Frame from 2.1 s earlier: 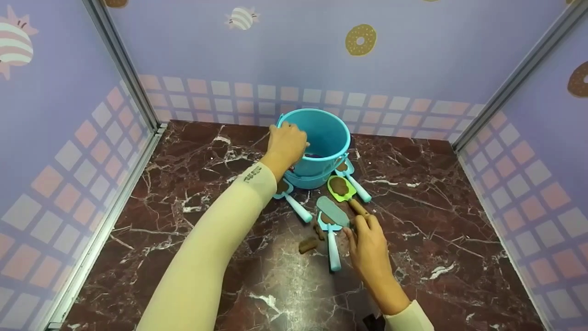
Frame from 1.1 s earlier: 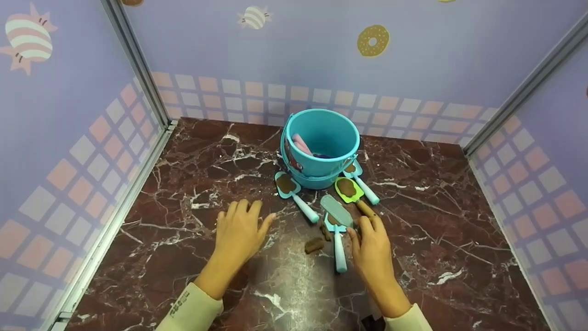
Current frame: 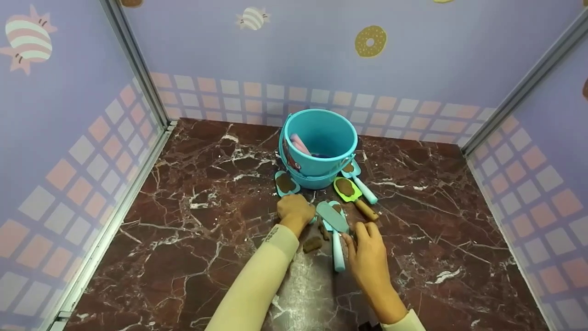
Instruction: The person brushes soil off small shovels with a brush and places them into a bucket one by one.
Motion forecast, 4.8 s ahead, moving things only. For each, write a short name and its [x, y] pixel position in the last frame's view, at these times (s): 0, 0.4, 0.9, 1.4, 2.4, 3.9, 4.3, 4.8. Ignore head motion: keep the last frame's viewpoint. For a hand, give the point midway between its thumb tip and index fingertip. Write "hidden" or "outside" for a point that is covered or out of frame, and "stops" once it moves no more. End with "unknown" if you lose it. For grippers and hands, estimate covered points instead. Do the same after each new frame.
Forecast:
grey-green brush: [338, 222] [339, 221] [338, 219] [333, 217] [319, 216] [316, 218] [312, 218] [330, 210]
light blue toy shovel: [292, 194] [291, 193] [268, 192] [264, 207] [288, 219] [285, 224] stops
left hand: [303, 201] [299, 202] [264, 192] [253, 208] [279, 220] [279, 224] stops
right hand: [344, 231] [345, 230] [344, 228] [338, 224] [325, 222] [322, 223] [320, 223] [334, 218]

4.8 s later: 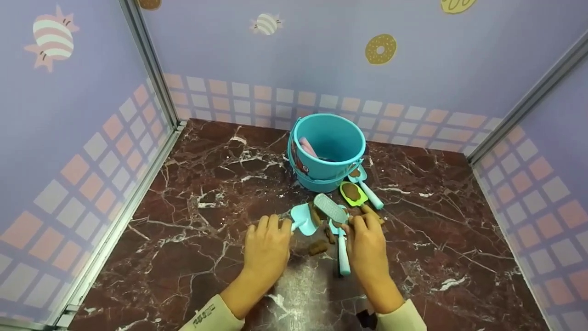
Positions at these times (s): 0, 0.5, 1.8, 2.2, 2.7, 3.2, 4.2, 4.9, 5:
grey-green brush: [338, 213] [327, 221] [316, 226] [334, 214] [317, 224] [325, 218] [332, 220] [313, 233] [316, 228]
light blue toy shovel: [295, 225] [296, 224] [295, 225] [296, 227] [297, 223] [295, 225] [290, 224] [290, 236] [291, 236]
right hand: [342, 220] [332, 226] [322, 235] [338, 223] [324, 231] [332, 227] [336, 227] [319, 234] [322, 230]

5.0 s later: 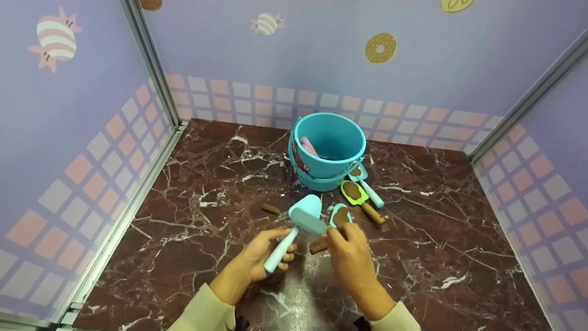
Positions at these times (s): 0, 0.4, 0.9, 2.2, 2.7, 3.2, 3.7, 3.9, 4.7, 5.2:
grey-green brush: [317, 226] [329, 212] [335, 210] [317, 224] [328, 217] [335, 211] [349, 211] [347, 216] [353, 221] [354, 222]
light blue toy shovel: [292, 234] [294, 236] [296, 237] [294, 237] [295, 236] [297, 238] [298, 203] [297, 173] [320, 148] [325, 153]
left hand: [289, 229] [291, 233] [291, 235] [290, 234] [292, 233] [292, 235] [292, 205] [291, 175] [309, 142] [313, 145]
right hand: [323, 228] [332, 220] [337, 216] [323, 228] [333, 223] [339, 217] [352, 217] [351, 222] [356, 227] [358, 229]

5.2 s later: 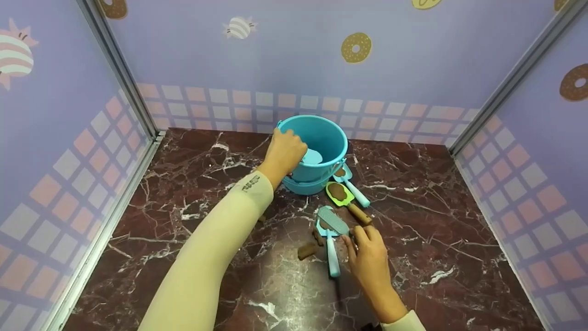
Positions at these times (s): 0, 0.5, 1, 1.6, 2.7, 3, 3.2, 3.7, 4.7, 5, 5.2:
grey-green brush: [339, 225] [343, 227] [347, 225] [351, 223] [353, 227] [351, 228] [353, 228] [354, 228] [316, 224] [304, 224] [309, 223]
light blue toy shovel: [331, 245] [331, 245] [331, 245] [331, 245] [330, 243] [326, 234] [327, 232] [324, 232] [279, 227] [278, 230] [278, 232]
left hand: [294, 149] [297, 150] [290, 158] [255, 202] [329, 243] [330, 245] [332, 244] [322, 237] [271, 219] [273, 222] [273, 225]
right hand: [344, 232] [346, 233] [352, 230] [358, 227] [358, 232] [356, 233] [356, 234] [359, 232] [321, 227] [310, 229] [314, 227]

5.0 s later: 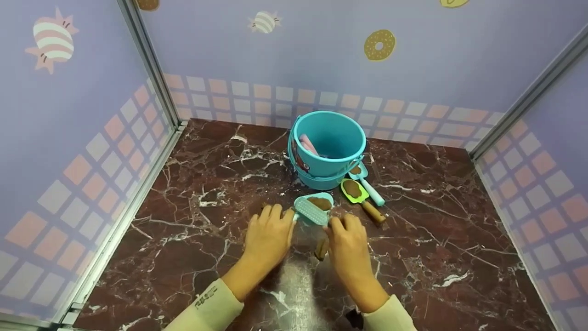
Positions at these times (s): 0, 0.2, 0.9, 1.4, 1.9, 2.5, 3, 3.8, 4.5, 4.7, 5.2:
left hand: [288, 213] [288, 215] [292, 221] [289, 218] [287, 220] [285, 220] [288, 223] stops

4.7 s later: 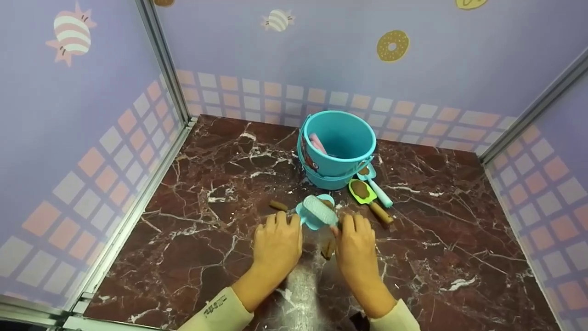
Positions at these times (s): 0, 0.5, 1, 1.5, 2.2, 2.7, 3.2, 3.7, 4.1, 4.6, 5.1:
grey-green brush: [327, 215] [330, 216] [335, 212] [343, 204] [340, 209] [340, 213] [324, 224] [348, 211] [351, 209] [341, 213] [323, 223]
light blue toy shovel: [304, 219] [304, 221] [305, 223] [304, 222] [304, 223] [306, 224] [305, 225] [308, 225] [292, 226] [295, 227] [300, 230]
right hand: [331, 222] [334, 222] [339, 218] [344, 212] [343, 217] [343, 219] [331, 229] [352, 217] [355, 214] [345, 218] [330, 225]

